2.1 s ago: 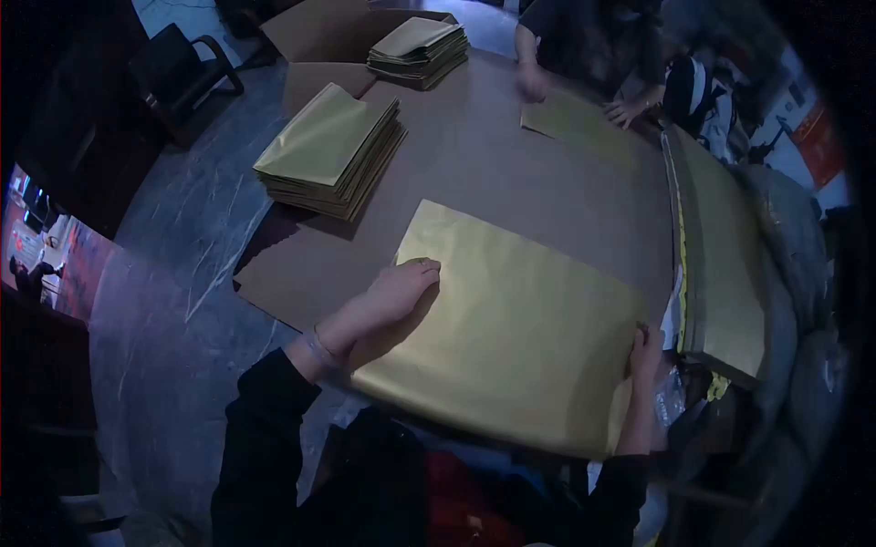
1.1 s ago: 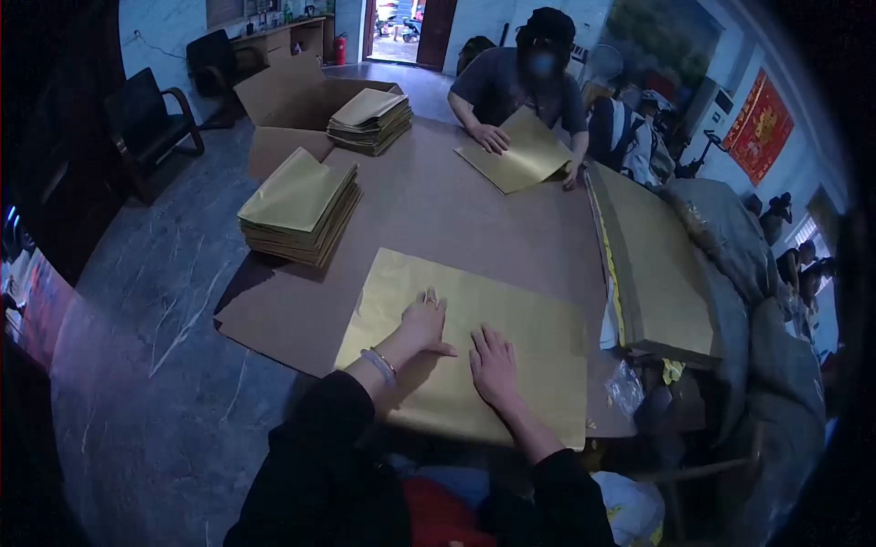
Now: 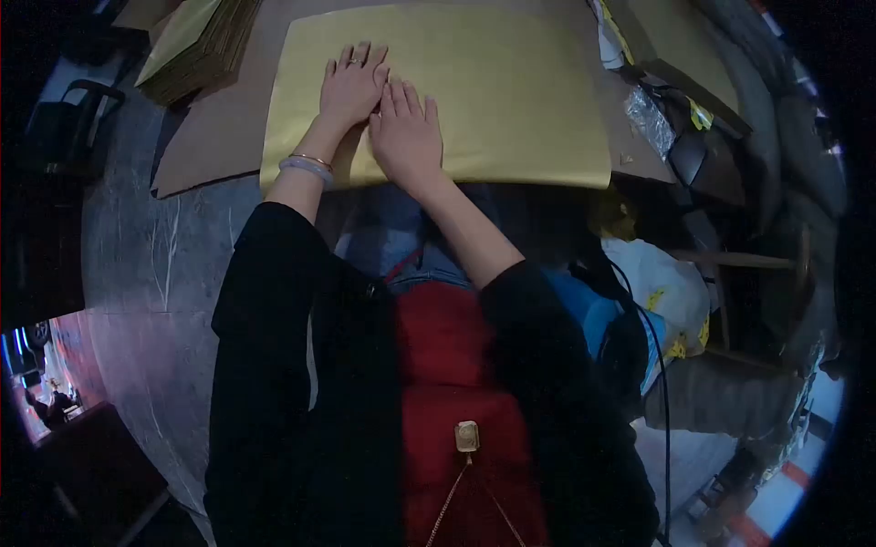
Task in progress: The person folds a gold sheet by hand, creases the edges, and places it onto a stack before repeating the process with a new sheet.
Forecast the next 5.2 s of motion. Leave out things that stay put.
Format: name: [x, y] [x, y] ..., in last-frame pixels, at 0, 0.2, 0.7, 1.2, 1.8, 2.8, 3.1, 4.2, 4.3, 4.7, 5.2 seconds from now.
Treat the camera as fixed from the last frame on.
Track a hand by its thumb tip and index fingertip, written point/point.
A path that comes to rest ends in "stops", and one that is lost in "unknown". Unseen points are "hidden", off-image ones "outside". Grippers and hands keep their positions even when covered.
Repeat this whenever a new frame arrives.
gold paper sheet: [438, 93] [441, 95] [438, 93] [427, 94] [413, 85] [411, 20] [411, 17] [426, 26] [426, 24] [415, 22] [409, 30]
left hand: [384, 67]/[382, 45] [386, 68]/[381, 43] [401, 73]/[404, 51] [475, 133]/[458, 96] [301, 195]/[305, 198] [292, 104]/[249, 98] [287, 105]/[256, 101] [268, 117]/[252, 115] [268, 115]/[254, 113] [268, 113]/[252, 101] [305, 98]/[313, 83]
right hand: [378, 115]/[387, 85] [469, 109]/[475, 83] [613, 179]/[593, 175] [604, 166]/[600, 178] [605, 169]/[601, 179] [584, 93]/[593, 107] [583, 93]/[602, 95] [591, 112]/[597, 125] stops

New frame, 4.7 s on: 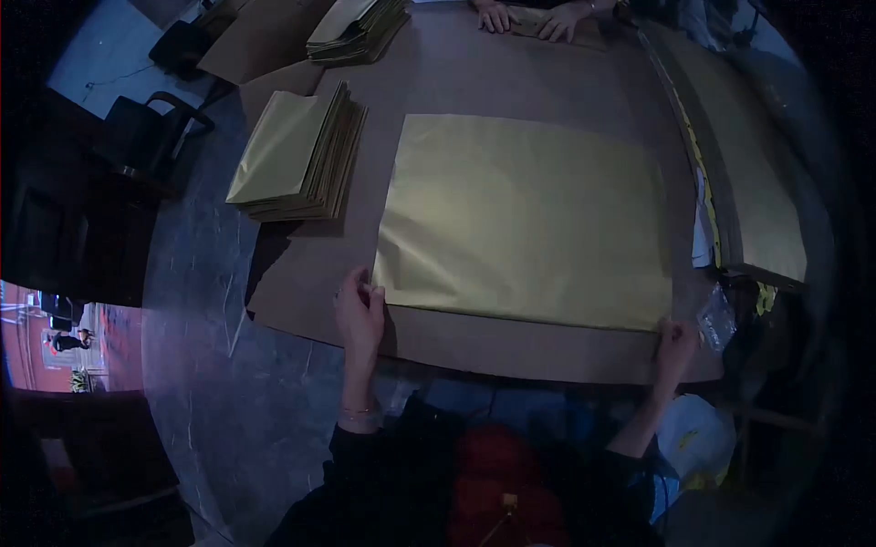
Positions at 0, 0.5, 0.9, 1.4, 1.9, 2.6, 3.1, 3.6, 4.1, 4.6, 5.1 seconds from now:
gold paper sheet: [531, 216] [523, 221] [520, 218] [523, 216] [524, 218] [543, 223] [540, 223] [536, 226] [524, 223] [541, 229] [550, 234]
left hand: [377, 290]/[360, 269] [417, 293]/[425, 274] [472, 269]/[469, 241] [488, 284]/[471, 251] [488, 285]/[470, 249] unknown
right hand: [668, 320]/[672, 329] [668, 318]/[672, 331] [668, 319]/[673, 329] [668, 319]/[672, 332] [667, 320]/[670, 330] [666, 325]/[670, 327] [668, 324]/[671, 330] [666, 324]/[669, 331] [591, 299]/[600, 279] [503, 349]/[518, 311] [662, 346]/[676, 326]

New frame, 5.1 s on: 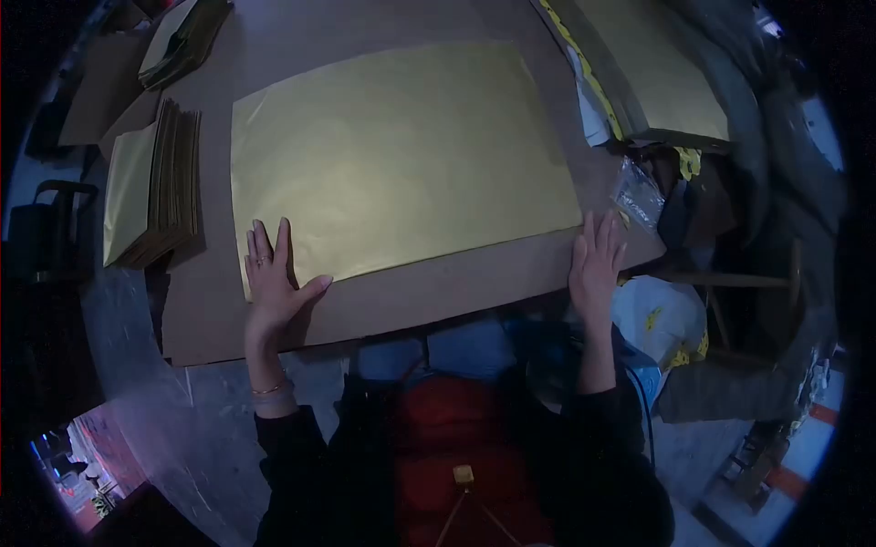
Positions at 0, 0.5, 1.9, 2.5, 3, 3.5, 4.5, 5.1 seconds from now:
gold paper sheet: [400, 161] [372, 161] [371, 158] [372, 153] [282, 176] [276, 188] [287, 182] [284, 184]
left hand: [327, 280]/[281, 220] [331, 282]/[282, 220] [417, 300]/[388, 255] [418, 301]/[392, 260] [422, 308]/[391, 262] [418, 311]/[399, 270] [424, 311]/[420, 278] [418, 313]/[418, 277]
right hand: [579, 240]/[589, 215] [346, 327]/[338, 284] [581, 189]/[583, 181] [585, 209]/[572, 197] [243, 181]/[254, 163] [271, 283]/[235, 263] [274, 284]/[244, 266] [274, 290]/[247, 268]

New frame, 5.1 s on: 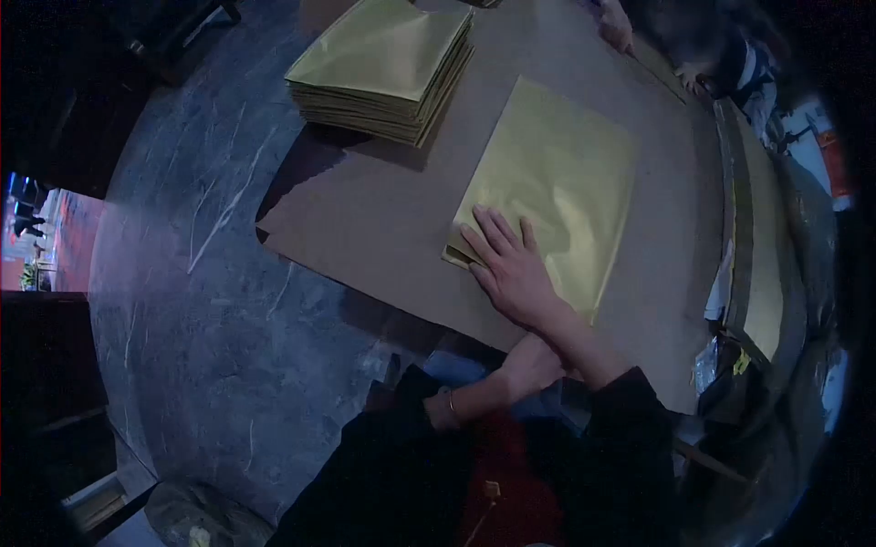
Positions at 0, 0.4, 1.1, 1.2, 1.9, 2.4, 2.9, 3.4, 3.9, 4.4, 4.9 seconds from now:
left hand: [567, 366]/[580, 338] [575, 364]/[579, 344] [575, 365]/[578, 347] [573, 363]/[578, 346] [574, 365]/[581, 344] [492, 325]/[497, 302] [458, 279]/[458, 259] [452, 270]/[458, 258] [452, 271]/[457, 264] [453, 272]/[458, 265] [461, 270]/[460, 267]

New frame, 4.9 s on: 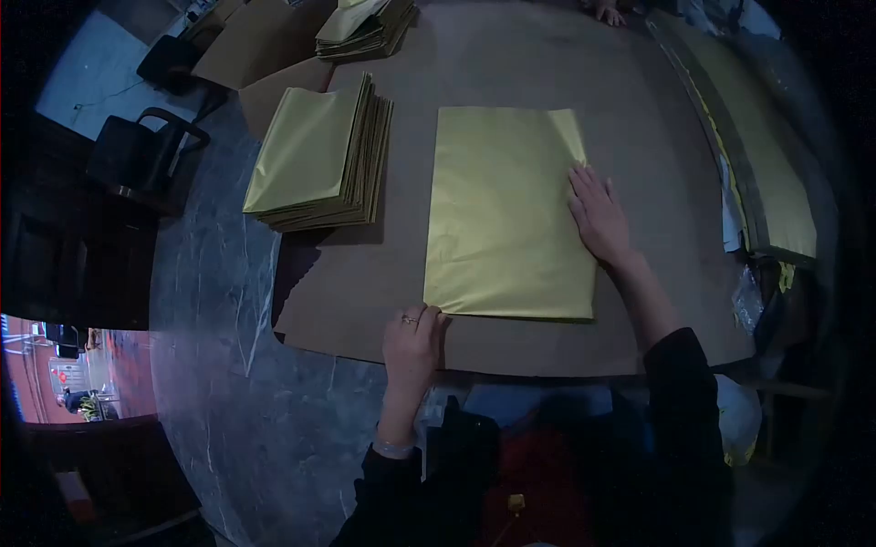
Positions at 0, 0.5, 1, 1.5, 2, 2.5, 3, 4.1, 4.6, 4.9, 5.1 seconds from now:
gold paper sheet: [508, 208] [514, 206] [513, 206] [517, 213] [524, 212] [547, 213] [529, 209] [521, 204] stops
left hand: [439, 316]/[436, 314] [473, 314]/[482, 291] [532, 314]/[496, 273] [524, 307]/[493, 274] [521, 302]/[493, 272] [517, 303]/[496, 272] [518, 302]/[492, 272] [559, 307]/[514, 258] [560, 308]/[514, 259] [559, 308]/[515, 258] [539, 304]/[504, 265]
right hand: [573, 199]/[574, 172] [573, 190]/[571, 161] [576, 140]/[573, 118] [600, 226]/[590, 198] [602, 308]/[593, 282] [588, 315]/[594, 281] [588, 319]/[590, 284] [578, 334]/[578, 293] [576, 169]/[573, 144] [596, 319]/[588, 286] [599, 355]/[592, 322]

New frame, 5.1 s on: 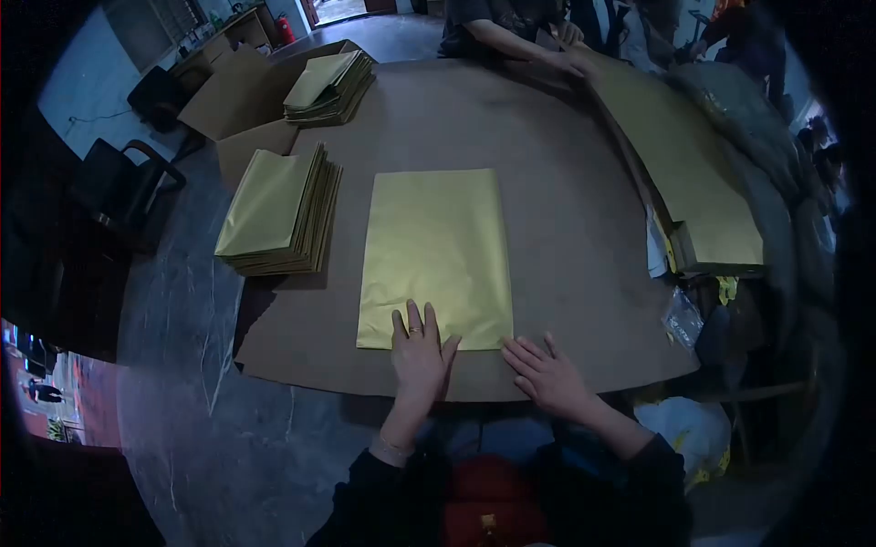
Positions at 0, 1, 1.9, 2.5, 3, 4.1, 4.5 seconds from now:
gold paper sheet: [435, 254] [435, 259] [435, 259] [434, 259] [461, 308] [457, 254] [455, 252]
left hand: [458, 339]/[426, 306] [378, 344]/[352, 342] [371, 338]/[354, 344] [367, 336]/[352, 328] [390, 384]/[379, 375] [390, 268]/[385, 267] [391, 266]/[384, 262]
right hand: [518, 380]/[508, 351] [452, 247]/[444, 222] [503, 299]/[493, 279] [509, 292]/[483, 278] [538, 336]/[516, 308] [522, 259]/[535, 255] [520, 259]/[524, 240]

